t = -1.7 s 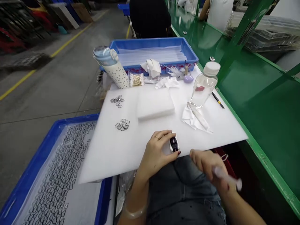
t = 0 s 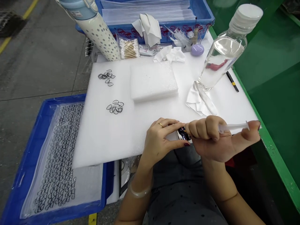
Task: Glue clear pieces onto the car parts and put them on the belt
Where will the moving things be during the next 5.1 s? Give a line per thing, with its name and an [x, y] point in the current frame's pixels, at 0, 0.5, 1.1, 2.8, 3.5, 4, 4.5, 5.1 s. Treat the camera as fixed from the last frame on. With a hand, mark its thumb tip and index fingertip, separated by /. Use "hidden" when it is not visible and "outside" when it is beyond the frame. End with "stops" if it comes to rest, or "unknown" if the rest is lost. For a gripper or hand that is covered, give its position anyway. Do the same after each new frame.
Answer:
black and white toy car body: [184, 134] [184, 134] [184, 134] [184, 135] [181, 133] [178, 139] stops
glue syringe: [223, 128] [224, 132] [226, 134] hidden [155, 65] stops
white wiping cloth: [200, 100] [200, 100] [200, 100] [200, 100] [197, 99] [199, 130] [201, 141] [264, 17]
left hand: [192, 143]/[185, 125] [192, 142]/[186, 126] [192, 141]/[186, 125] [192, 145]/[185, 125] [184, 142]/[185, 126] [182, 118]/[185, 120] [187, 121]/[186, 128] [168, 121]/[171, 126]
right hand: [275, 119]/[219, 138] [277, 130]/[218, 142] [282, 133]/[219, 144] unknown

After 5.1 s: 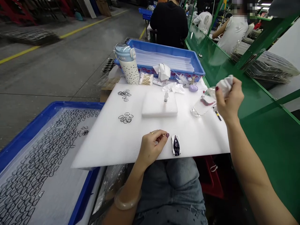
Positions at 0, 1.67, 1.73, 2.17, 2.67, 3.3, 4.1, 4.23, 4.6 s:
black and white toy car body: [176, 145] [174, 144] [174, 145] [174, 145] [175, 146] [173, 134] stops
white wiping cloth: [225, 86] hidden [194, 136] [182, 150] [179, 146] hidden hidden hidden hidden
small clear black-rimmed piece: hidden hidden hidden hidden hidden hidden hidden [43, 174] [75, 169]
left hand: [167, 135]/[169, 139] [172, 152]/[178, 137] [172, 152]/[178, 137] [172, 152]/[178, 138] [172, 151]/[178, 138] [157, 142]/[155, 131] [53, 170]/[43, 173] [41, 170]/[34, 173] [110, 162]/[119, 158]

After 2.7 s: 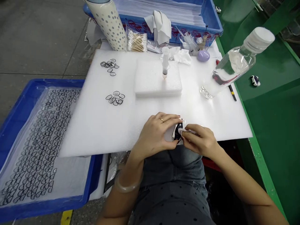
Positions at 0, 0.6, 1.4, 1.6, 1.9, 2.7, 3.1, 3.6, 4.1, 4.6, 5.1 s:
black and white toy car body: [179, 132] [176, 119] stops
white wiping cloth: [183, 131] hidden hidden hidden hidden [184, 163] [177, 136] [167, 140] [181, 134] [193, 131] [190, 128]
small clear black-rimmed piece: hidden hidden hidden [46, 155] [73, 153] [176, 145] [160, 140] [160, 140] [159, 140] [176, 123] [175, 119]
left hand: [175, 137]/[183, 123] [156, 129]/[153, 116] [57, 151]/[48, 153] [42, 153]/[37, 155] [99, 154]/[109, 151] [177, 148]/[182, 142] [157, 143]/[162, 135] unknown

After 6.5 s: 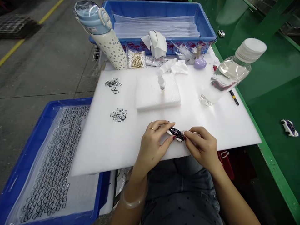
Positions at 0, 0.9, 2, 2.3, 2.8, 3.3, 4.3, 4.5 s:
black and white toy car body: [176, 134] [174, 135] [176, 136] [176, 136] [171, 137] [269, 125] hidden hidden
black and white toy car body: [290, 128] [290, 128] [290, 128] [290, 128] [290, 128] [290, 128] [175, 136] [177, 140]
white wiping cloth: [186, 134] [185, 136] [190, 143] [208, 113] stops
small clear black-rimmed piece: [175, 133] [173, 135] [175, 135] [175, 135] [169, 137] [270, 123] hidden hidden
left hand: [172, 134]/[175, 123] [173, 134]/[175, 125] [173, 136]/[174, 127] [173, 137]/[175, 128] [178, 137]/[172, 123] [169, 133]/[168, 125] [170, 133]/[167, 134] [179, 149]/[180, 139]
right hand: [187, 137]/[184, 134] [187, 139]/[183, 136] [194, 140]/[188, 139] [196, 131]/[191, 126] [185, 140]/[180, 137] [259, 126]/[276, 117] [174, 112]/[170, 102] [163, 90]/[165, 87]

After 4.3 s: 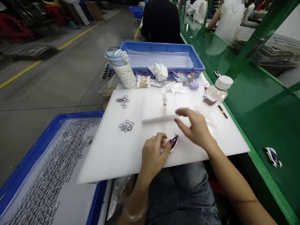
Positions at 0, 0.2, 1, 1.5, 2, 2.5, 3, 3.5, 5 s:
black and white toy car body: [174, 143] [176, 148] [175, 145] [174, 145] [174, 145] [175, 145] [174, 146] [175, 150] [174, 143]
glue syringe: [165, 100] [162, 103] [195, 133] [197, 134] [196, 136] [194, 140] [189, 142] [169, 99] [169, 99]
left hand: [169, 141]/[167, 143] [178, 157]/[179, 147] [181, 151]/[176, 141] [179, 149]/[176, 141] [179, 148]/[176, 142] [180, 148]/[176, 142] [180, 150]/[176, 143] [179, 160]/[178, 143] [130, 124]/[132, 123]
right hand: [173, 123]/[170, 115] [165, 106]/[165, 104] [218, 123]/[192, 140] [211, 123]/[196, 144] [210, 126]/[194, 146] [209, 131]/[193, 150] [208, 136]/[192, 152] [178, 101]/[176, 101] unknown

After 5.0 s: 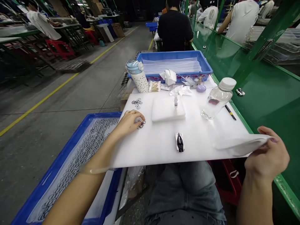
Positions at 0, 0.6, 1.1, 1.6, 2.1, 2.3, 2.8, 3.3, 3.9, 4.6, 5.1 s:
white wiping cloth: hidden [208, 166] [206, 169] [193, 151] [186, 147] [175, 149] [176, 149] [183, 148] [174, 147] [190, 145] [174, 145]
small clear black-rimmed piece: [141, 123] [144, 128] [150, 129] [170, 148] [172, 150] [170, 150] [171, 149] [172, 149] [170, 150] stops
left hand: [142, 122]/[144, 122] [147, 128]/[146, 129] [153, 131]/[152, 130] [170, 148]/[173, 146] [173, 150]/[173, 148] [173, 149]/[172, 147] [174, 150]/[171, 147] [174, 150]/[171, 147] [173, 151]/[171, 147] [171, 148]/[170, 145] [173, 150]/[171, 147]

